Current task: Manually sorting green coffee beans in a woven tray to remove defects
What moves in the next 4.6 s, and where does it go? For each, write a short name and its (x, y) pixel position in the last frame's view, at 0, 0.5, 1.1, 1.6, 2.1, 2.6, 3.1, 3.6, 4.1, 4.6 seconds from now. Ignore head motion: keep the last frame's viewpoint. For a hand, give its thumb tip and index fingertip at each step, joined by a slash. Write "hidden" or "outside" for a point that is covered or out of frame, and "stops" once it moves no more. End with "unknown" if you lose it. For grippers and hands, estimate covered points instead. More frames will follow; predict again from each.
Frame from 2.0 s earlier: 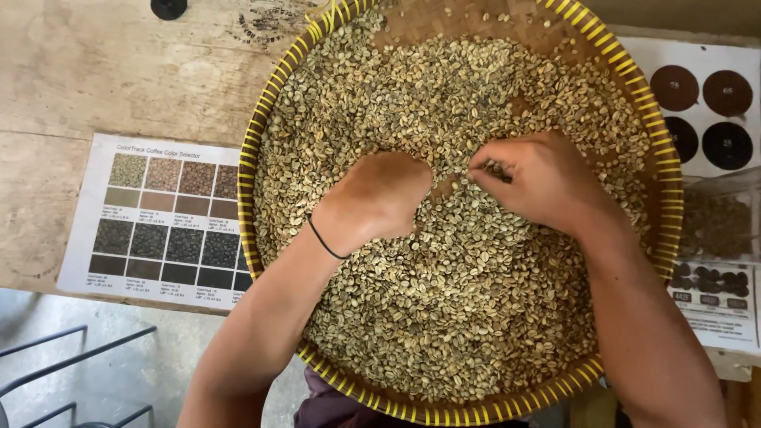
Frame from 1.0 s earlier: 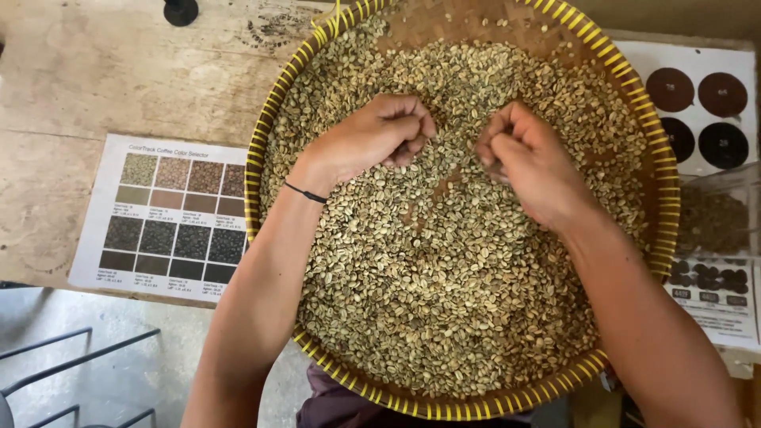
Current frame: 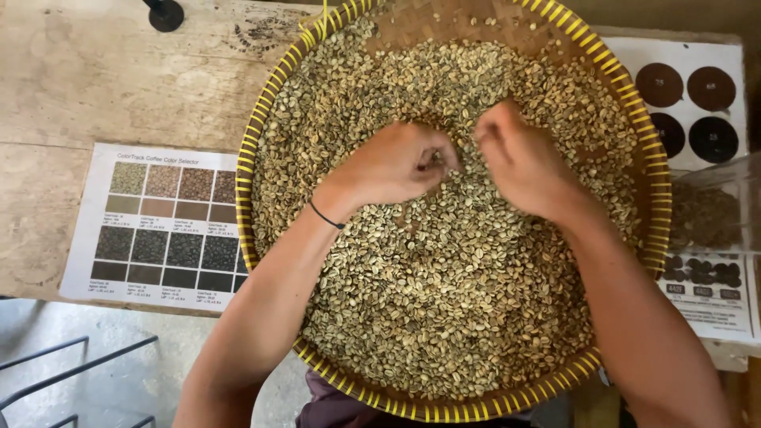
pile of green coffee beans: (449, 226) (453, 224) (453, 225) (452, 223) (448, 222) (448, 222) (448, 222) (447, 240) (484, 217) (472, 225)
first handful of defective coffee beans: hidden hidden (479, 180) (471, 177) (462, 173) (505, 168) hidden hidden hidden hidden
left hand: (441, 173)/(452, 174) (462, 186)/(468, 182) (424, 98)/(428, 118) (439, 135)/(458, 141) (440, 121)/(478, 137) (493, 124)/(535, 122) (647, 286)/(642, 168) (482, 294)/(471, 213) (548, 323)/(562, 251) (594, 359)/(621, 304)
right hand: (495, 142)/(479, 135) (504, 133)/(489, 140) (464, 191)/(463, 188) (487, 149)/(471, 155) (471, 146)/(460, 165) (502, 139)/(470, 135) (517, 257)/(516, 263) outside/(742, 211) outside (692, 223)/(687, 195)

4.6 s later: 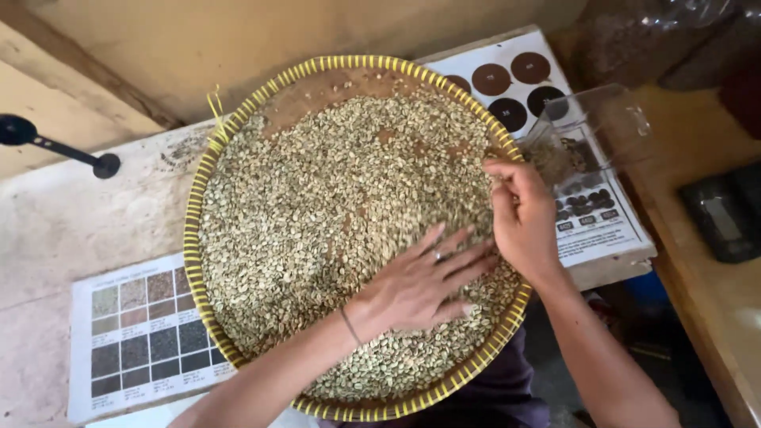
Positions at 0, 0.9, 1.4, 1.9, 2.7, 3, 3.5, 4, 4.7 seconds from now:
left hand: (478, 312)/(493, 263) (390, 245)/(383, 203) (323, 213)/(340, 188) (314, 208)/(341, 187) (344, 206)/(365, 196) (364, 230)/(376, 232) (409, 249)/(417, 247) (415, 253)/(415, 251) (352, 191)/(368, 217)
right hand: (497, 186)/(482, 169) (435, 200)/(448, 154) (338, 285)/(359, 221) (378, 290)/(347, 284) (419, 177)/(423, 178) (419, 186)/(427, 181) (423, 171)/(416, 165) (419, 174)/(413, 170) (368, 234)/(354, 231)

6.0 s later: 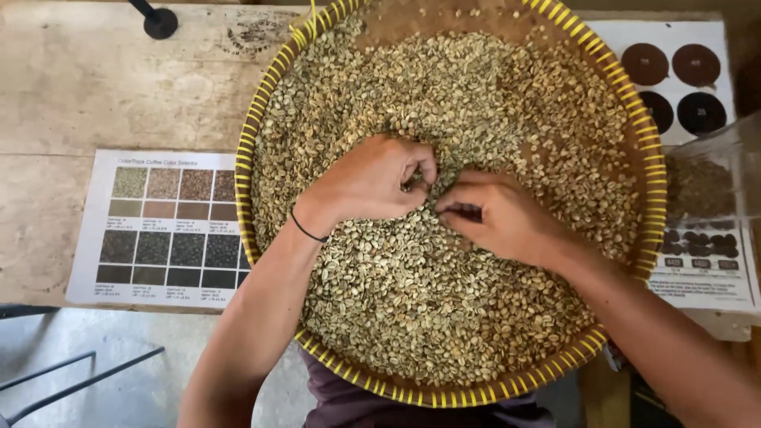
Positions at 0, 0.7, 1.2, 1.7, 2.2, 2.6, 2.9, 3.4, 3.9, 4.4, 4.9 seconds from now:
second handful of defective coffee beans: (467, 213) (474, 214) (477, 218) (475, 214) (492, 201) (507, 189) (503, 191) (522, 184) (533, 173) (529, 185) (525, 196)
small bunch of picked coffee beans: (411, 181) (411, 191) (418, 196) (426, 193) (434, 189) (442, 186) (449, 199) (446, 194) (452, 201) hidden hidden
left hand: (424, 196)/(426, 188) (420, 211)/(428, 198) (432, 210)/(433, 194) (423, 157)/(431, 165) (429, 152)/(448, 165) (456, 194)/(463, 193) (463, 206)/(468, 195) (460, 195)/(460, 197) (466, 205)/(473, 199) (478, 211)/(488, 212) (452, 201)/(467, 190)
right hand: (446, 220)/(442, 212) (458, 219)/(457, 212) (462, 227)/(462, 219) (461, 216)/(457, 211) (512, 166)/(497, 166) (485, 208)/(483, 203) (493, 196)/(484, 193) (506, 193)/(499, 185) (515, 175)/(507, 180) (529, 161)/(519, 172) (499, 222)/(500, 212)

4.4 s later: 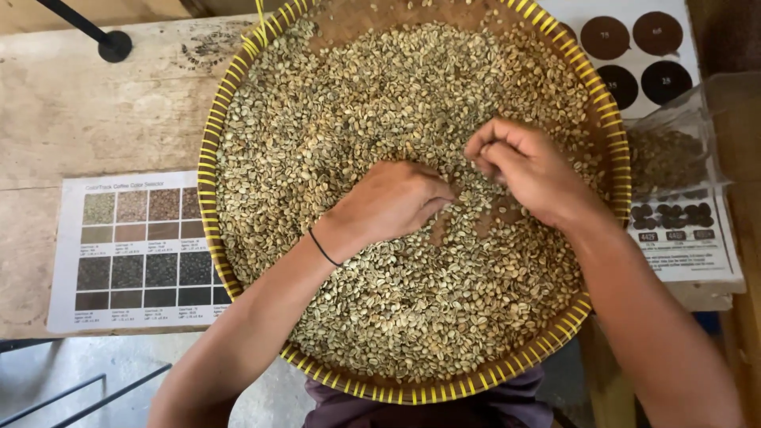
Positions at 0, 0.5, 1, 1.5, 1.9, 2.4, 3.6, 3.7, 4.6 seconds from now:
second handful of defective coffee beans: (490, 174) (486, 186) hidden hidden hidden hidden (429, 168) (429, 166) (443, 165)
left hand: (440, 205)/(451, 205) (416, 197)/(430, 185) (357, 98)/(356, 115) (353, 117)/(367, 116) (355, 113)/(376, 118) (348, 135)/(360, 136) (348, 197)/(357, 194) (349, 199)/(357, 195) (358, 143)/(378, 151)
right hand: (485, 151)/(476, 162) (462, 214)/(464, 204) (432, 220)/(425, 227) (398, 223)/(395, 227) (399, 197)/(381, 190) (402, 176)/(389, 164) (416, 179)/(405, 172) (413, 173)/(404, 164) (436, 177)/(428, 168)

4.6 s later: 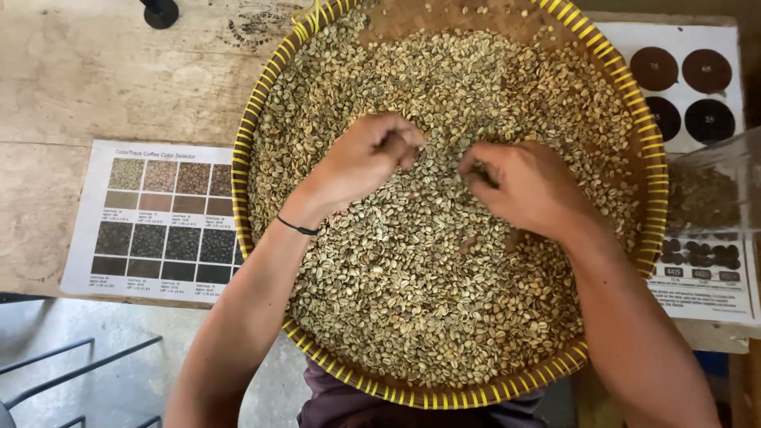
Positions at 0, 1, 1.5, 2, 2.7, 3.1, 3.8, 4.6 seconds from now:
pile of green coffee beans: (446, 214) (444, 214) (442, 213) (446, 217) (454, 213) (454, 213) (318, 257) (429, 223)
small bunch of picked coffee beans: hidden (358, 140) (345, 172) hidden hidden hidden hidden hidden
left hand: (403, 141)/(420, 151) (372, 152)/(380, 146) (360, 185)/(372, 175) (369, 131)/(378, 136) (528, 193)/(540, 184) (657, 287)/(652, 180) (324, 237)/(265, 193) (422, 200)/(369, 149)
right hand: (474, 184)/(466, 175) (465, 176)/(450, 151) (441, 179)/(437, 167) (395, 195)/(390, 177) (482, 165)/(461, 164) (486, 178)/(467, 190) (588, 122)/(537, 102) (452, 139)/(433, 120)

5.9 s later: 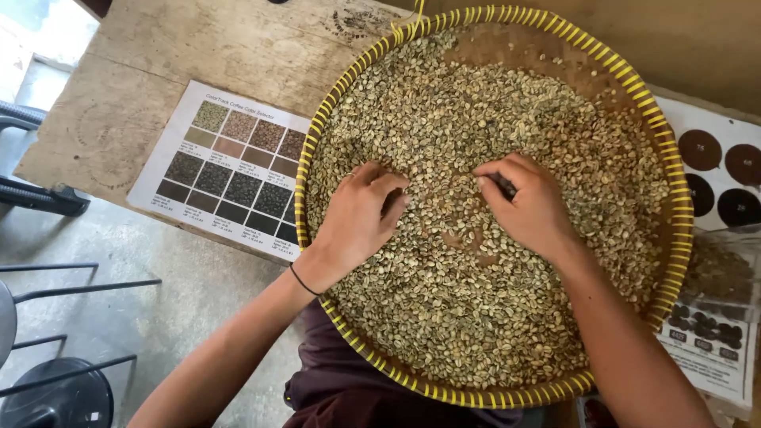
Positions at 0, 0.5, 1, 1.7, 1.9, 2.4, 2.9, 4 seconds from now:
left hand: (407, 197)/(410, 187) (407, 176)/(406, 179) (396, 126)/(399, 145) (393, 203)/(401, 207) (390, 208)/(400, 208) (395, 203)/(404, 202) (416, 173)/(426, 173) (426, 106)/(436, 132)
right hand: (483, 183)/(477, 175) (452, 207)/(441, 200) (410, 209)/(405, 202) (427, 202)/(418, 200) (419, 218)/(413, 212) (462, 188)/(456, 184) (462, 176)/(458, 166) (473, 158)/(460, 151)

